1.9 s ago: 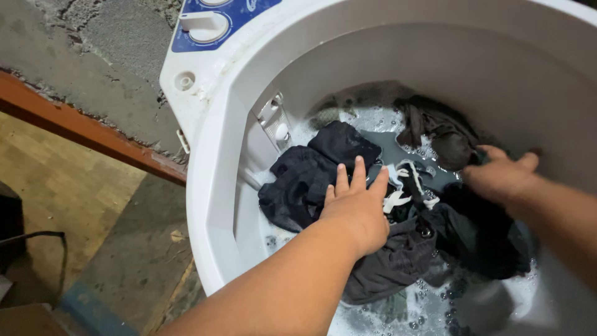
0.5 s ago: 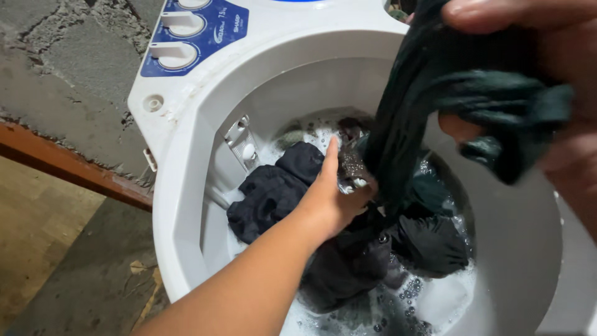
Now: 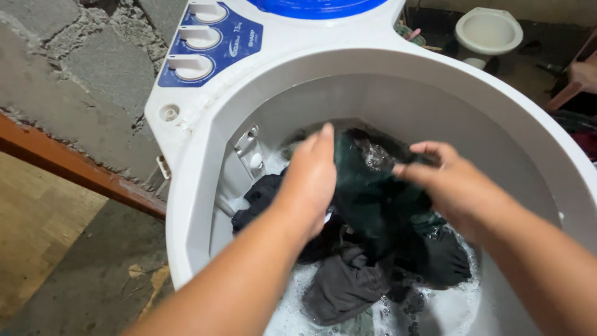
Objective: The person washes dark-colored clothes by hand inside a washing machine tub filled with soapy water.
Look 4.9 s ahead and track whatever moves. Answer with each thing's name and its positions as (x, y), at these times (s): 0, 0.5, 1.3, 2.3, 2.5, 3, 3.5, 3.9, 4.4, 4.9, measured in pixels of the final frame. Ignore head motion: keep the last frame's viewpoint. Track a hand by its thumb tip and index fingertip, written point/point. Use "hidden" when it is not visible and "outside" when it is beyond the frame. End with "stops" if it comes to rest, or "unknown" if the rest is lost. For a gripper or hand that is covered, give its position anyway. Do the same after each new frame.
dark green garment: (375, 196) (334, 131) (356, 163) (318, 130) (335, 179) (312, 197) (329, 193) (383, 193) (348, 161) (321, 105)
left hand: (325, 128)/(348, 134) (224, 12)/(272, 9) (362, 166)/(379, 177) outside (313, 137)/(298, 158) (360, 138)/(379, 155) (373, 174)/(392, 180) (381, 257)/(364, 198) (257, 62)/(331, 96) (168, 7)/(316, 10)
right hand: (393, 170)/(413, 147) (401, 158)/(412, 155) (337, 167)/(339, 172) (341, 180)/(334, 175) (413, 91)/(381, 101) (302, 207)/(301, 209) (322, 208)/(328, 221) (432, 135)/(422, 151) (462, 60)/(434, 63) (367, 209)/(363, 193)

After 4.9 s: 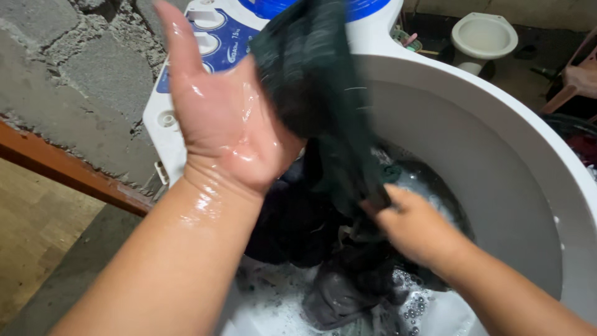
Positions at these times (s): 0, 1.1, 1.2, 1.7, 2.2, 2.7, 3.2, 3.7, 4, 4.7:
dark green garment: (322, 107) (368, 208) (362, 208) (332, 171) (337, 147) (331, 200) (359, 246) (321, 143) (330, 211) (358, 241)
left hand: (176, 11)/(319, 15) (353, 171)/(369, 181) (355, 154)/(378, 174) (274, 84)/(326, 136) (163, 19)/(322, 28) (334, 154)/(377, 177) (362, 159)/(393, 200) (272, 29)/(318, 59) (297, 140)/(348, 155) (354, 170)/(382, 184)
right hand: (366, 209)/(362, 194) (370, 182)/(360, 171) (391, 174)/(384, 176) (429, 139)/(418, 139) (375, 175)/(372, 184) (291, 197)/(308, 216) (327, 184)/(331, 202) (355, 216)/(357, 206) (379, 140)/(316, 149) (336, 169)/(337, 192)

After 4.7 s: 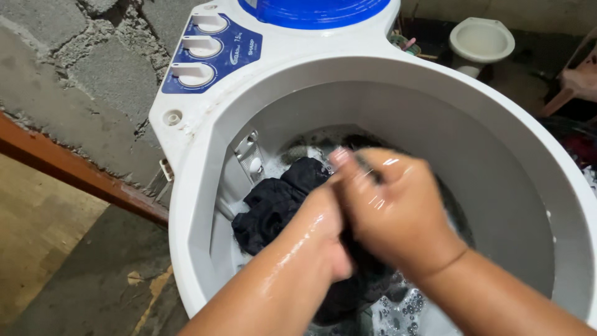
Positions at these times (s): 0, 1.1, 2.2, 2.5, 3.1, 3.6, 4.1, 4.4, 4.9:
dark green garment: (359, 238) (348, 186) (360, 197) (362, 210) (358, 145) (323, 195) (332, 196) (384, 185) (342, 157)
left hand: (355, 170)/(383, 184) (288, 92)/(342, 106) (343, 125)/(368, 145) (327, 125)/(385, 184) (244, 26)/(376, 72) (328, 146)/(370, 153) (359, 162)/(382, 171) (371, 123)/(395, 143) (206, 83)/(278, 76)
right hand: (339, 167)/(340, 189) (398, 152)/(383, 132) (408, 143)/(409, 152) (434, 117)/(418, 141) (377, 173)/(354, 150) (353, 219)/(309, 201) (345, 210)/(336, 198) (396, 148)/(384, 145) (412, 126)/(402, 129)

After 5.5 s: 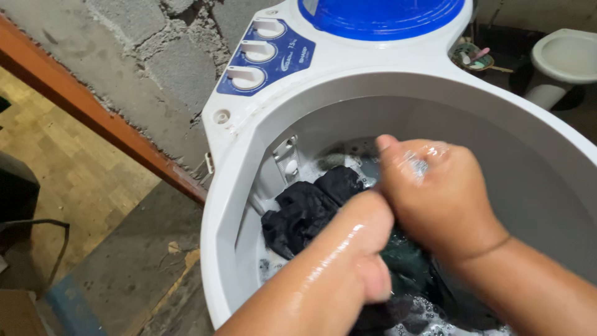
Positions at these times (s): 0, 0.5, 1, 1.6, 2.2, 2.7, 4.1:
dark green garment: (406, 261) (408, 252) (369, 169) (350, 202) (385, 210) hidden (365, 192)
left hand: (367, 161)/(404, 179) (449, 212)/(446, 240) (280, 99)/(342, 100) (388, 188)/(403, 194) (266, 132)/(389, 162) (339, 215)/(384, 221) (326, 148)/(356, 180)
right hand: (383, 142)/(384, 182) (406, 149)/(409, 160) (453, 133)/(426, 141) (350, 208)/(361, 230) (449, 122)/(443, 130) (325, 225)/(347, 251) (404, 134)/(380, 162)

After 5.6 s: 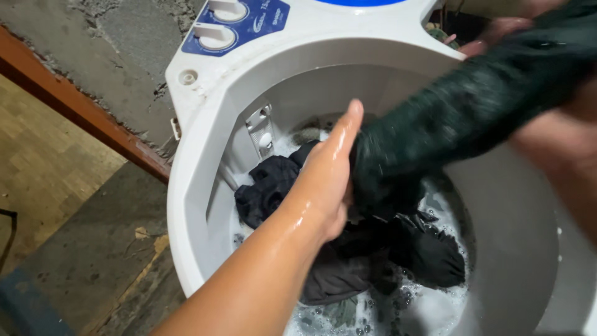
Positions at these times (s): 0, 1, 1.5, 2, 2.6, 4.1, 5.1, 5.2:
dark green garment: (438, 126) (384, 182) (367, 152) (355, 188) (364, 166) (377, 197) (342, 229) (356, 215)
left hand: (362, 114)/(389, 127) (424, 229)/(395, 244) (356, 91)/(372, 118) (302, 120)/(332, 140) (319, 77)/(339, 92) (377, 128)/(404, 149) (376, 164)/(401, 201) (374, 164)/(396, 194)
right hand: outside (364, 45)/(405, 89) (364, 195)/(356, 189) (406, 171)/(416, 182) (403, 188)/(418, 193) (409, 179)/(394, 207) (319, 203)/(331, 213) (308, 214)/(332, 230)

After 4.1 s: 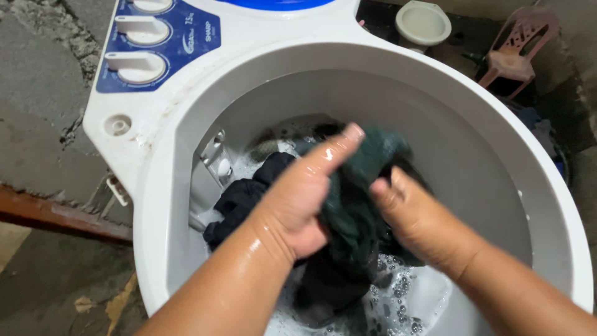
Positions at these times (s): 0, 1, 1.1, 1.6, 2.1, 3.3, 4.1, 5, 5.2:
dark green garment: (359, 196) (335, 236) (345, 219) (354, 223) (401, 151) (360, 227) (298, 215) (340, 235) (405, 172)
left hand: (355, 130)/(380, 146) (346, 163)/(376, 192) (343, 163)/(371, 187) (357, 138)/(373, 165) (255, 93)/(342, 82) (372, 144)/(346, 163) (339, 133)/(379, 154) (366, 120)/(352, 153) (381, 131)/(371, 177)
right hand: (380, 171)/(369, 200) (313, 219)/(325, 225) (304, 234)/(332, 243) (378, 194)/(386, 208) outside/(516, 12) (394, 163)/(366, 151) (296, 241)/(296, 225) (370, 169)/(353, 179) (503, 2)/(463, 24)

